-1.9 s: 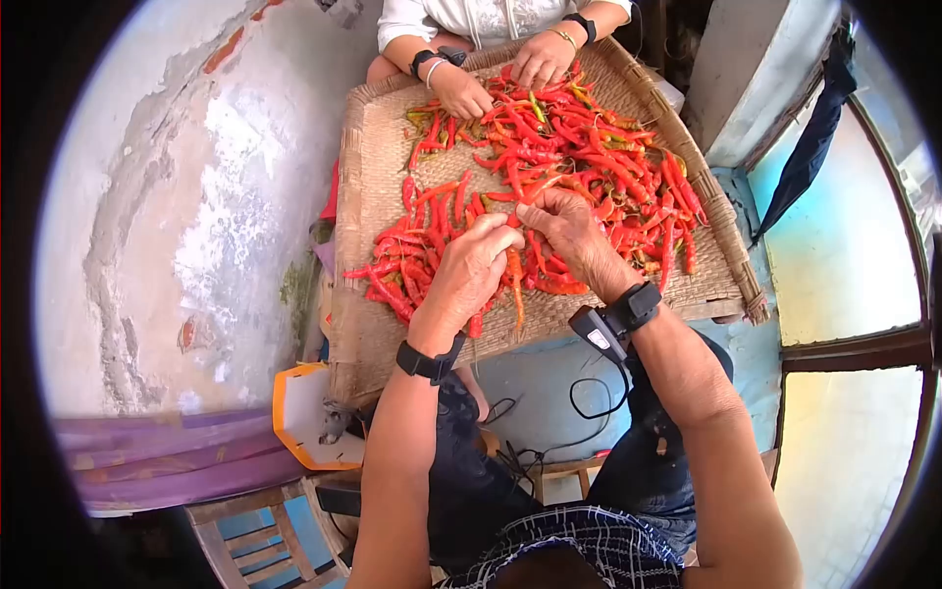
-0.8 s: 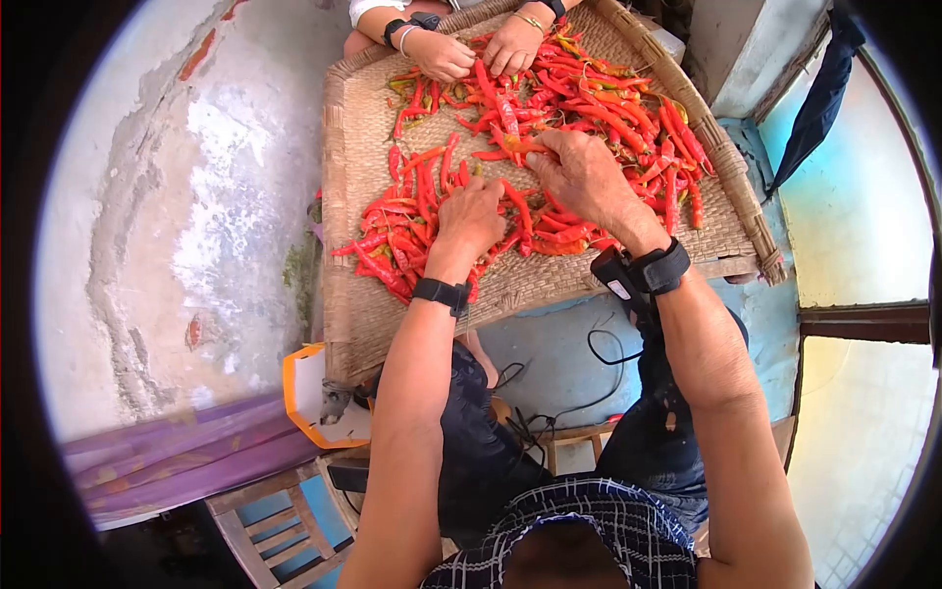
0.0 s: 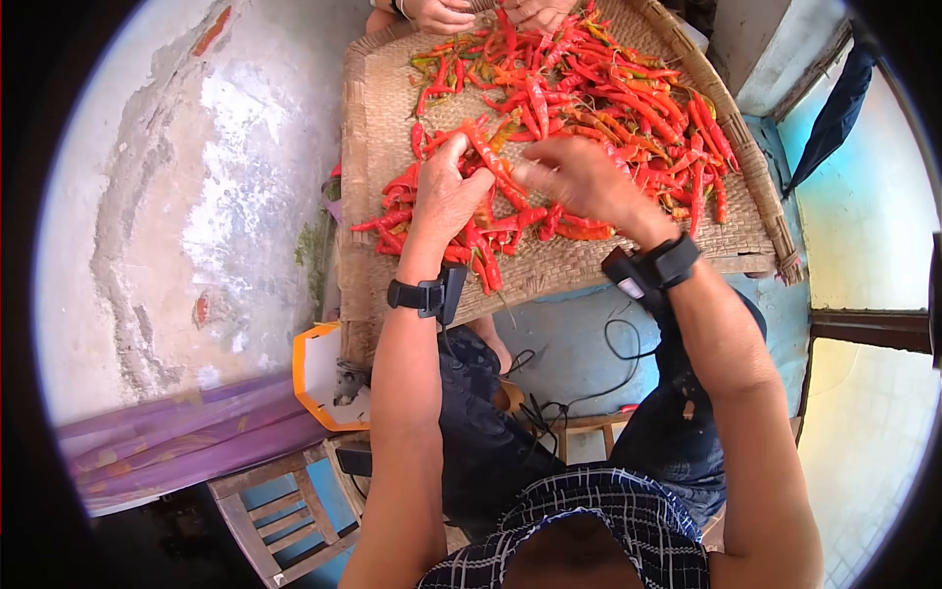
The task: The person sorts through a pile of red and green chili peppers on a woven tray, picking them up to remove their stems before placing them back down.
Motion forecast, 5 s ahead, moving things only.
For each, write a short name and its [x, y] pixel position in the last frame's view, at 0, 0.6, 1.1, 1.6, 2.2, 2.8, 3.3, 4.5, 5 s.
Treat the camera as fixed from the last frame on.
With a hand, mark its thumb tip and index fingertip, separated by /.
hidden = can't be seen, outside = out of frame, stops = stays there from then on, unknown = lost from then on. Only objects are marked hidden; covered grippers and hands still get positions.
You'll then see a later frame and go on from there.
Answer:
long red-orange chili pepper: [495, 163] [505, 195] hidden hidden hidden hidden hidden hidden hidden
small yellow-green chili pepper: [502, 135] [502, 135] [532, 160] [514, 176] hidden hidden hidden hidden hidden
left hand: [488, 169]/[481, 154] [497, 191]/[493, 167] [481, 201]/[482, 181] [495, 189]/[497, 176] [464, 168]/[468, 162] [444, 146]/[453, 143] [471, 140]/[503, 139] [524, 197]/[511, 159] [541, 188]/[525, 162]
right hand: [524, 173]/[535, 168] [594, 102]/[607, 71] [557, 152]/[564, 152] [522, 189]/[539, 180] [606, 91]/[613, 63] [557, 197]/[566, 189] [493, 197]/[509, 194] [618, 74]/[645, 68] [660, 89]/[654, 93]

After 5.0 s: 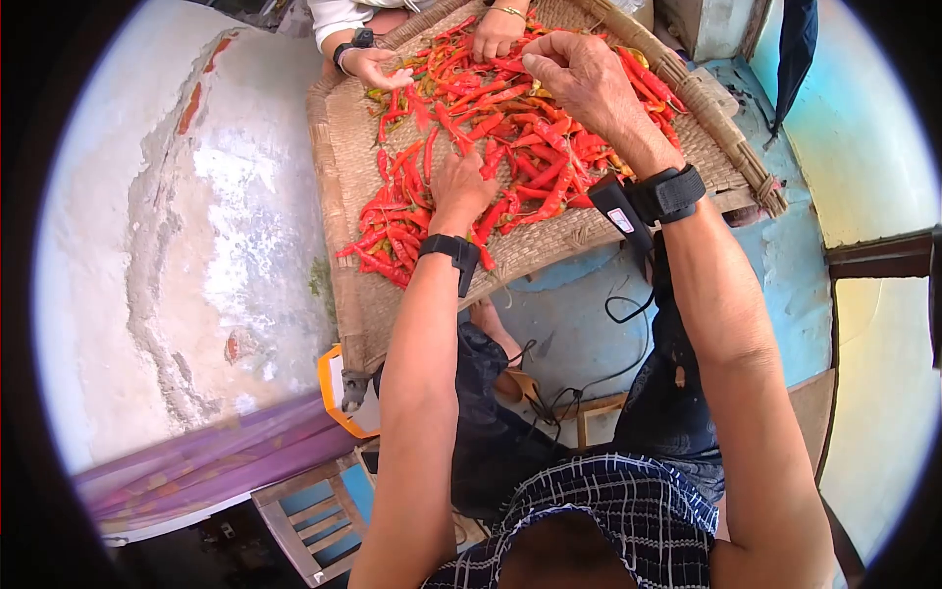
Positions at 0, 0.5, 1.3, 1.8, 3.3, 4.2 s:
left hand: [494, 182]/[475, 162] [420, 183]/[412, 179] [431, 226]/[428, 210] [458, 209]/[452, 187] [509, 207]/[504, 193] [471, 197]/[473, 183]
right hand: [532, 58]/[537, 63] [561, 96]/[562, 92] [518, 168]/[514, 155] [487, 204]/[484, 190] [518, 150]/[512, 133] [533, 136]/[524, 123]

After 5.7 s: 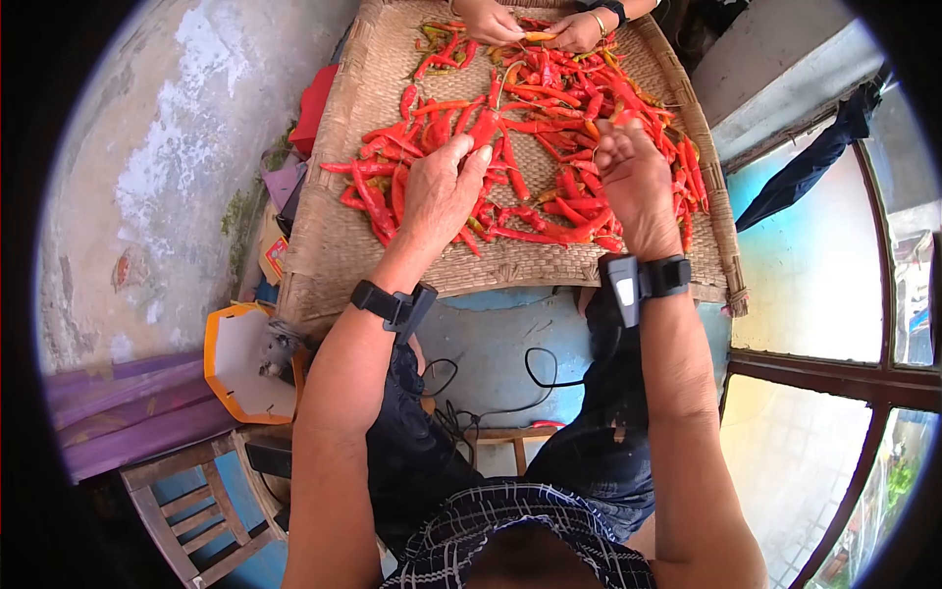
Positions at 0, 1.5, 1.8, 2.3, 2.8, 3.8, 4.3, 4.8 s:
small red-orange chili pepper: hidden hidden hidden hidden hidden [451, 147] [481, 152] [478, 147]
left hand: [486, 150]/[468, 169] [474, 201]/[482, 176] [475, 196]/[477, 176] [499, 202]/[505, 180] [481, 190]/[470, 189] [471, 166]/[468, 161] [503, 166]/[502, 157] [493, 163]/[480, 144]
right hand: [635, 121]/[618, 124] [531, 198]/[534, 194] [621, 135]/[636, 119] [530, 193]/[534, 191] [581, 165]/[581, 166] [559, 187]/[556, 184] [510, 192]/[510, 193] [617, 125]/[598, 134]

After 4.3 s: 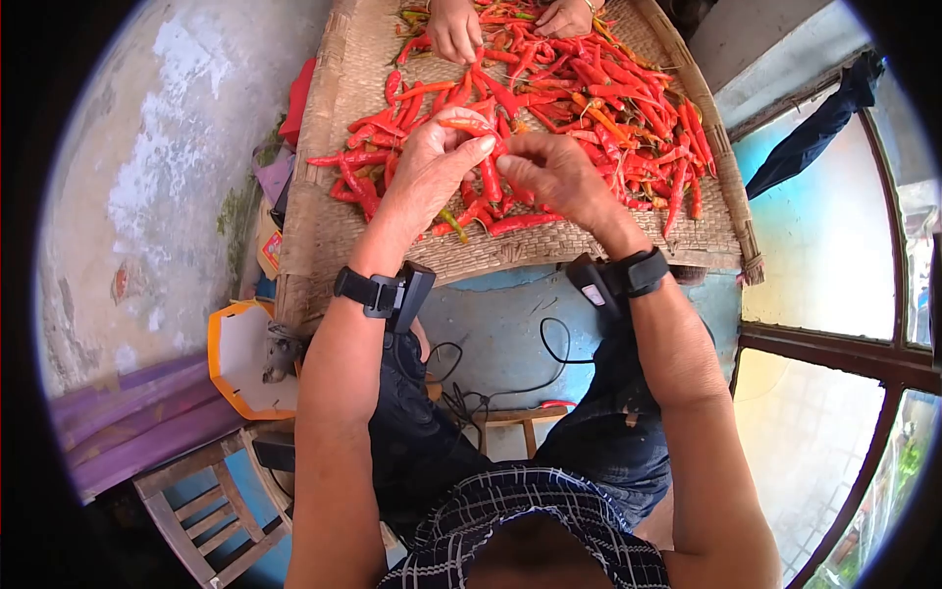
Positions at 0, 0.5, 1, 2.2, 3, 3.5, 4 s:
thick red chili pepper: hidden hidden [584, 72] [607, 70] hidden hidden hidden
left hand: [490, 139]/[489, 129] [479, 137]/[466, 118] [504, 184]/[515, 159] [491, 139]/[481, 146] [464, 194]/[472, 179] [456, 203]/[481, 196] [479, 159]/[464, 141]
right hand: [499, 166]/[501, 167] [610, 89]/[591, 100] [571, 105]/[566, 123] [623, 90]/[621, 82] [593, 119]/[601, 100] [549, 198]/[559, 193] [561, 204]/[562, 194]

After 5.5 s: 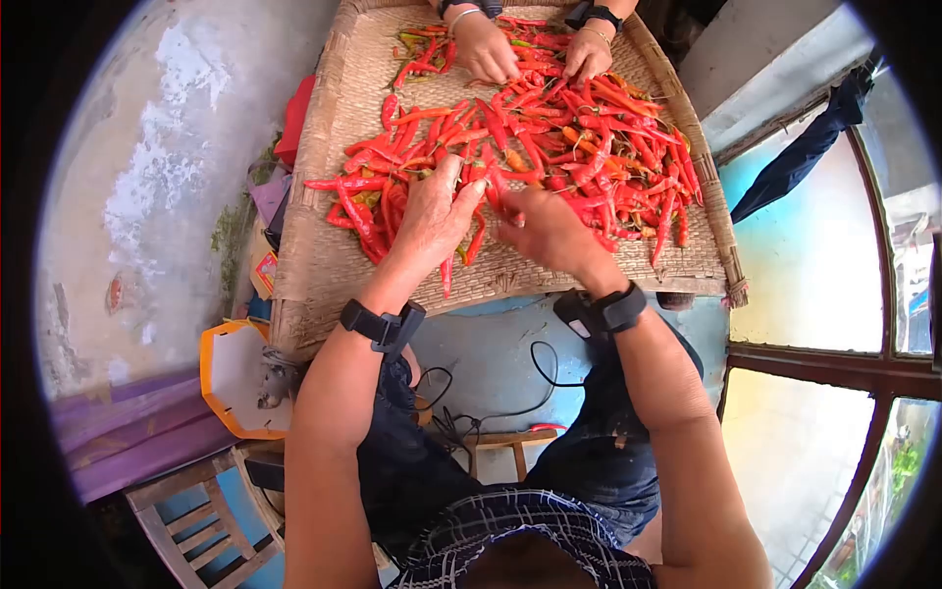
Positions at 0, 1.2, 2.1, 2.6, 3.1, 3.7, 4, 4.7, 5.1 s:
short red chili pepper: [478, 174] [475, 187] [444, 149] hidden hidden hidden hidden hidden hidden
left hand: [480, 184]/[464, 176] [496, 195]/[483, 179] [457, 162]/[446, 160] [505, 206]/[497, 201] [487, 171]/[490, 176] [531, 135]/[499, 107] [501, 151]/[487, 117] [465, 206]/[470, 188] [486, 203]/[500, 189]
right hand: [506, 211]/[510, 195] [504, 187]/[511, 189] [557, 158]/[553, 172] [512, 187]/[518, 183] [515, 182]/[518, 199] [634, 122]/[622, 138] [624, 123]/[615, 143] [662, 122]/[650, 122] [516, 166]/[511, 179]

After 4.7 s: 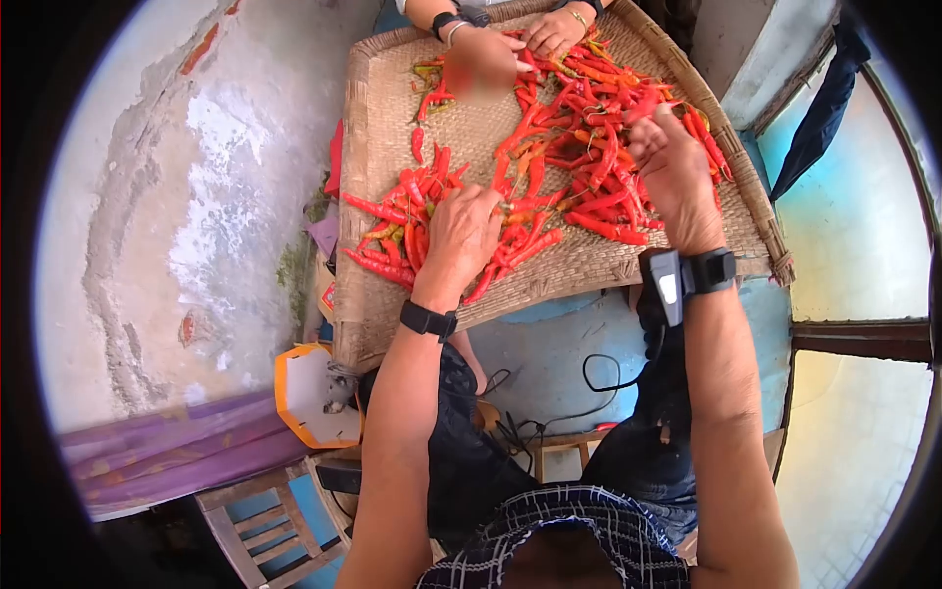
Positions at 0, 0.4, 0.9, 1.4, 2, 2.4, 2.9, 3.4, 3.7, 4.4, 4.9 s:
yellow-orange chili pepper: hidden hidden [562, 128] [546, 141] hidden hidden hidden hidden hidden hidden hidden
thin red chili pepper: hidden hidden hidden hidden hidden hidden hidden [529, 156] [529, 159] [573, 131] [535, 130]
left hand: [492, 222]/[493, 204] [505, 217]/[515, 202] [478, 220]/[479, 205] [486, 217]/[478, 203] [485, 220]/[476, 206] [474, 222]/[465, 206] [478, 228]/[470, 213] [487, 238]/[480, 225] [487, 242]/[483, 233] [484, 194]/[473, 179] [484, 224]/[484, 190]
right hand: [660, 104]/[648, 108] [528, 178]/[529, 189] [552, 171]/[558, 181] [538, 182]/[542, 175] [529, 204]/[528, 186] [520, 204]/[527, 195] [637, 110]/[639, 109] [524, 193]/[532, 187] [534, 189]/[538, 172] [573, 140]/[578, 121] [541, 160]/[539, 154]

